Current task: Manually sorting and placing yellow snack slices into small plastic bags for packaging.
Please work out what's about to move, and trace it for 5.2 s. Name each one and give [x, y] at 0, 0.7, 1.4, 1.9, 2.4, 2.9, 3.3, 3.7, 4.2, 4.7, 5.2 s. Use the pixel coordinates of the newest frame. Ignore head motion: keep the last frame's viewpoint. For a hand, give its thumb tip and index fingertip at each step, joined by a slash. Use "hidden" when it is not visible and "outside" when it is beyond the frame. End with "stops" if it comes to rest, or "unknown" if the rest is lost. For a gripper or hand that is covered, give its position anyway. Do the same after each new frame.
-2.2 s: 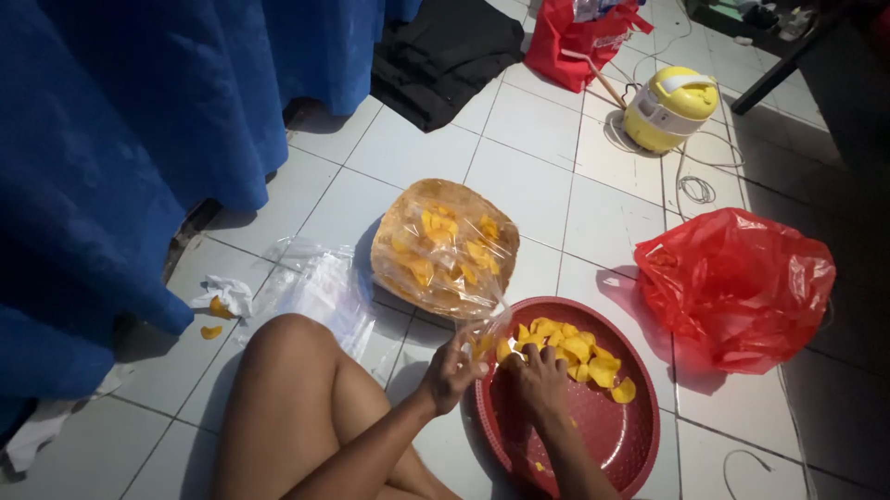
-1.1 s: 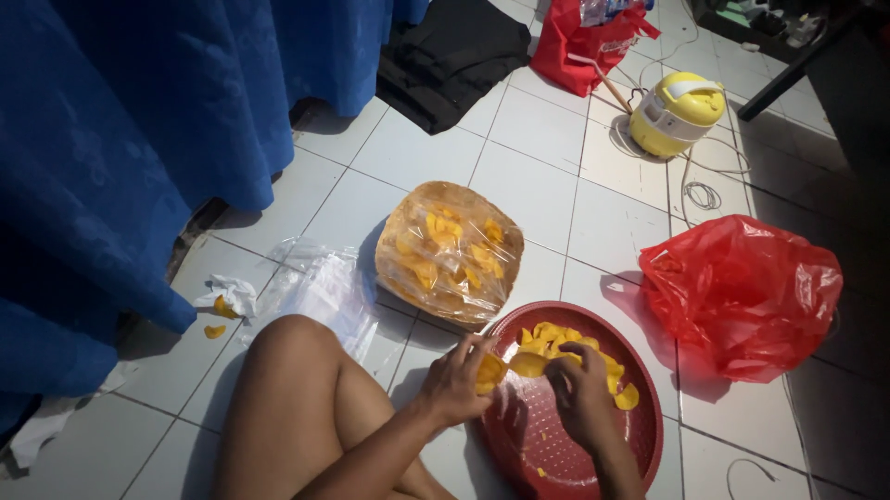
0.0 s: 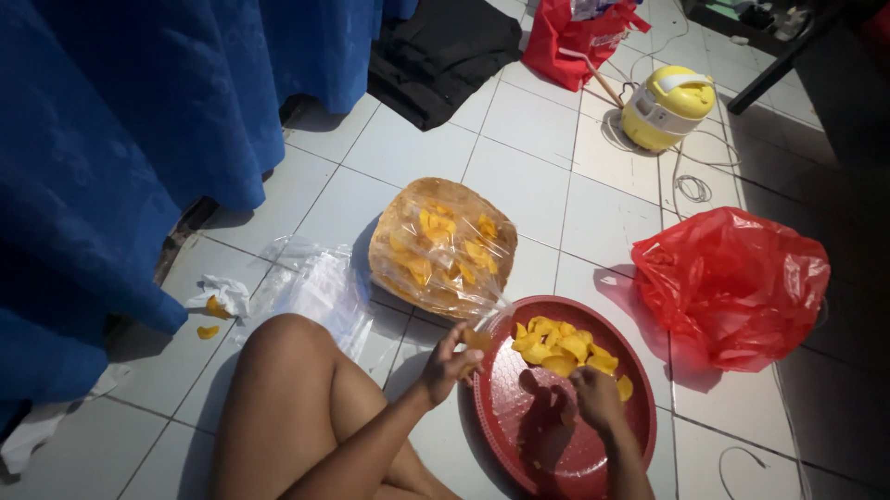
small clear plastic bag with yellow slices: [481, 333] [490, 366] [543, 372] [532, 376] [564, 403] [553, 447] [555, 453] [497, 384] [519, 385] [524, 382] [498, 353]
yellow snack slice: [559, 365] [530, 362] hidden hidden hidden hidden hidden hidden hidden hidden hidden
left hand: [480, 353]/[478, 318] [480, 362]/[473, 345] [473, 351]/[471, 361] [495, 359]/[504, 341] [510, 413]/[516, 395] [508, 424]/[503, 431] [513, 447]/[530, 369] [483, 331]/[498, 341] [519, 350]/[525, 355] [520, 346]/[518, 357] [485, 315]/[487, 317]
right hand: [576, 371]/[566, 380] [513, 361]/[523, 351] [583, 375]/[577, 376] [615, 387]/[612, 369] [610, 446]/[602, 443] [611, 445]/[593, 442] [623, 458]/[608, 448] [681, 367]/[627, 363] [553, 369]/[534, 360] [595, 370]/[582, 365] [537, 395]/[535, 384]

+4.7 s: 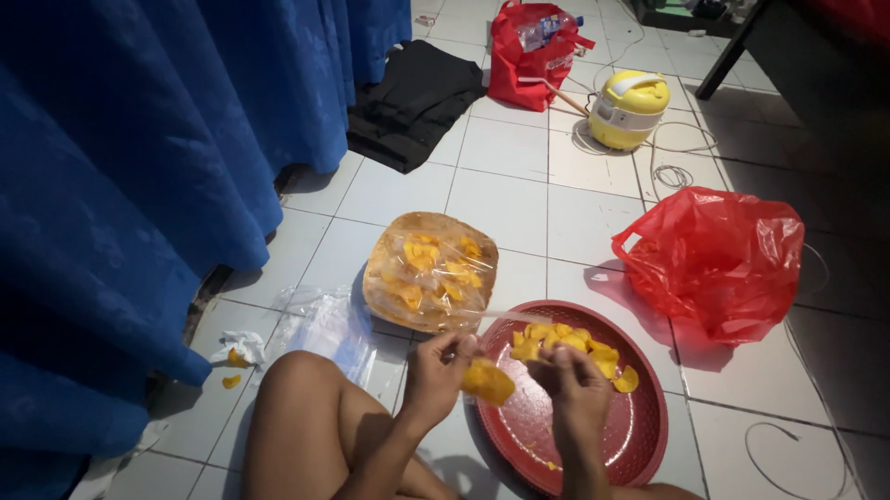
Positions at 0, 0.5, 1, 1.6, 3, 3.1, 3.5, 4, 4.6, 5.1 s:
small clear plastic bag with yellow slices: [488, 369] [466, 349] [470, 360] [454, 384] [482, 382] [477, 375] [487, 369] [473, 389] [477, 382] [519, 424]
left hand: [476, 337]/[483, 350] [446, 317]/[454, 320] [459, 330]/[459, 323] [457, 371]/[488, 353] [463, 352]/[468, 344] [457, 344]/[462, 339] [478, 369]/[462, 338] [462, 358]/[477, 363] [451, 338]/[468, 331] [489, 411]/[518, 401]
right hand: [560, 352]/[550, 350] [511, 383]/[509, 375] [487, 399]/[484, 396] [506, 390]/[487, 347] [514, 384]/[511, 380] [524, 375]/[519, 376] [503, 366]/[505, 371] [505, 375]/[518, 340] [528, 363]/[556, 343] [512, 423]/[509, 407]

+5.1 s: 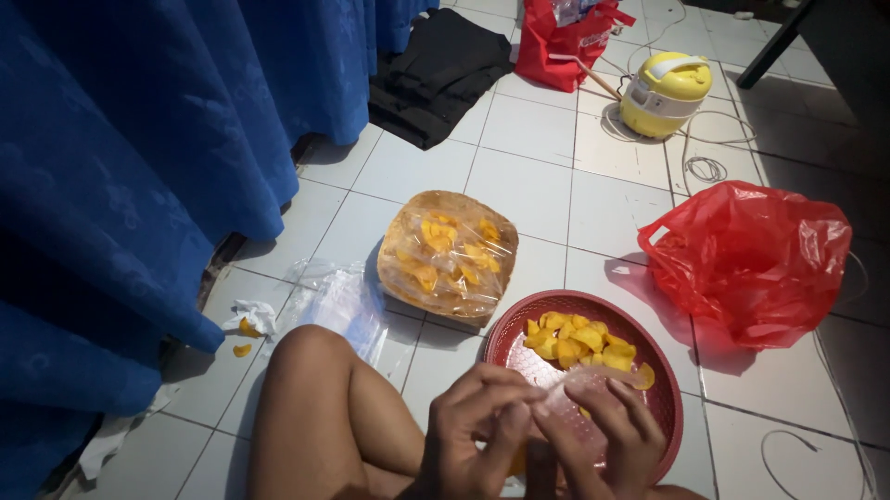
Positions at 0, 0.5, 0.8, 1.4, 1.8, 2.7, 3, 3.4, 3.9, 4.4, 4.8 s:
small clear plastic bag with yellow slices: [549, 424] [587, 452] [590, 457] hidden hidden hidden hidden hidden hidden hidden hidden
left hand: [521, 410]/[547, 399] [556, 457]/[555, 443] [573, 481]/[573, 461] [562, 459]/[578, 479] [563, 463]/[576, 488] [555, 472]/[555, 497] [553, 476]/[565, 494] [566, 466]/[548, 468] [537, 425]/[536, 432] [553, 445]/[541, 448] [540, 439]/[526, 447]
right hand: [540, 421]/[537, 405] [565, 483]/[577, 466] [588, 490]/[579, 470] [593, 490]/[585, 473] [592, 497]/[584, 473] [573, 481]/[569, 476] [572, 486]/[572, 491] [580, 464]/[576, 467] [542, 452]/[553, 433] [554, 468]/[551, 455] [553, 449]/[547, 451]

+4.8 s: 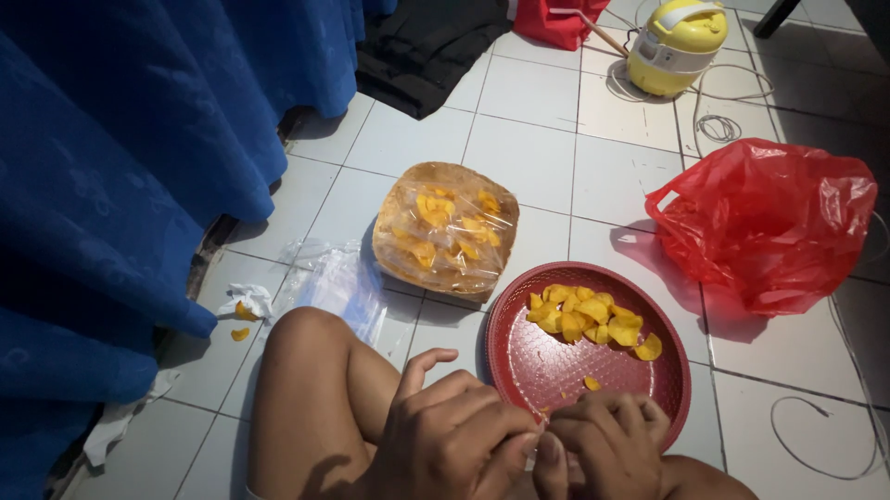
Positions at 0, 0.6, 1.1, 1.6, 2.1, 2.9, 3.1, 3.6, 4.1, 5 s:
small clear plastic bag with yellow slices: hidden hidden hidden [552, 425] [470, 391] [440, 365] [445, 368] [436, 367] [449, 366] [505, 390]
thin translucent adhesive backing strip: hidden hidden hidden [584, 412] [705, 438] hidden hidden hidden hidden hidden
left hand: [534, 428]/[519, 435] [529, 416]/[516, 431] [533, 413]/[516, 430] [471, 380]/[480, 383] [391, 336]/[402, 343] [392, 317]/[408, 317] [397, 319]/[411, 321] [388, 314]/[405, 320] [406, 301]/[426, 307] [460, 337]/[466, 303]
right hand: [550, 434]/[545, 434] [552, 440]/[541, 425] [555, 420]/[545, 434] [675, 420]/[650, 433] [812, 428]/[774, 425] [471, 327]/[466, 330] [479, 358]/[465, 354] [426, 359]/[428, 325] [495, 365]/[487, 294] [586, 365]/[586, 358]

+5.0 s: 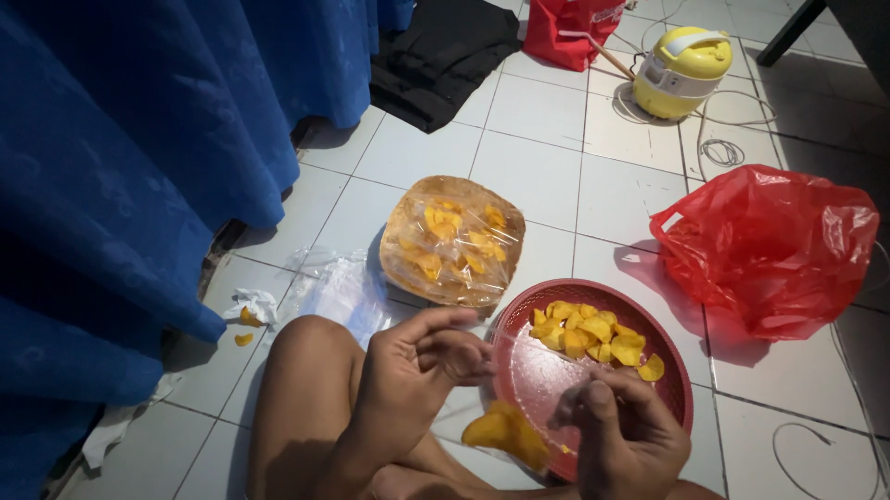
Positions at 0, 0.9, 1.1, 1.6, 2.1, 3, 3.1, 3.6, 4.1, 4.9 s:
small clear plastic bag with yellow slices: [515, 406] [522, 425] [523, 429] [528, 431] [530, 427] [484, 444] [481, 444] [475, 436] [477, 445] [493, 234]
left hand: [473, 351]/[477, 317] [476, 360]/[482, 345] [472, 358]/[481, 344] [472, 360]/[467, 368] [486, 376]/[475, 374] [470, 426]/[492, 422] [476, 427]/[486, 425] [447, 394]/[444, 408] [452, 417]/[461, 423] [498, 213]/[516, 211]
right hand: [596, 383]/[594, 376] [582, 407]/[580, 385] [595, 409]/[589, 382] [622, 435]/[614, 429] [625, 456]/[606, 438] [487, 435]/[493, 426] [484, 435]/[492, 430] [502, 443]/[507, 435] [495, 443]/[500, 438] [588, 371]/[585, 358]

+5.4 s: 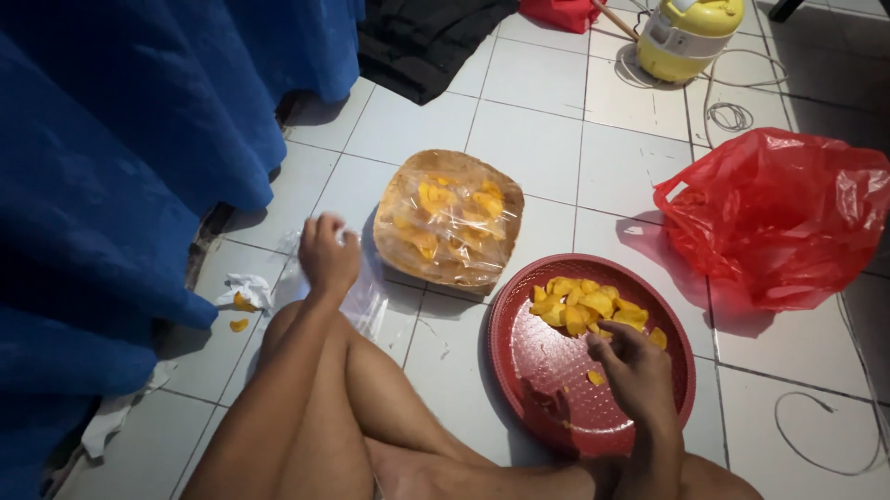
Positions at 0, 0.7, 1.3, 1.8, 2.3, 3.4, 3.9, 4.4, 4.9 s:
empty small clear plastic bag: hidden hidden hidden [323, 268] [339, 270] [497, 361] [493, 347] stops
left hand: [355, 238]/[350, 232] [348, 297]/[363, 283] [333, 270]/[319, 253] [318, 266]/[294, 250] [334, 266]/[340, 267] [473, 355]/[479, 338] [463, 333]/[462, 328] [450, 336]/[454, 336] [475, 344]/[452, 303]
right hand: [588, 338]/[595, 325] [582, 341]/[587, 330] [581, 341]/[586, 331] [568, 343]/[571, 330] [569, 344]/[573, 330] [500, 353]/[497, 326] [529, 330]/[529, 319] [520, 348]/[517, 356] [524, 364]/[519, 314]

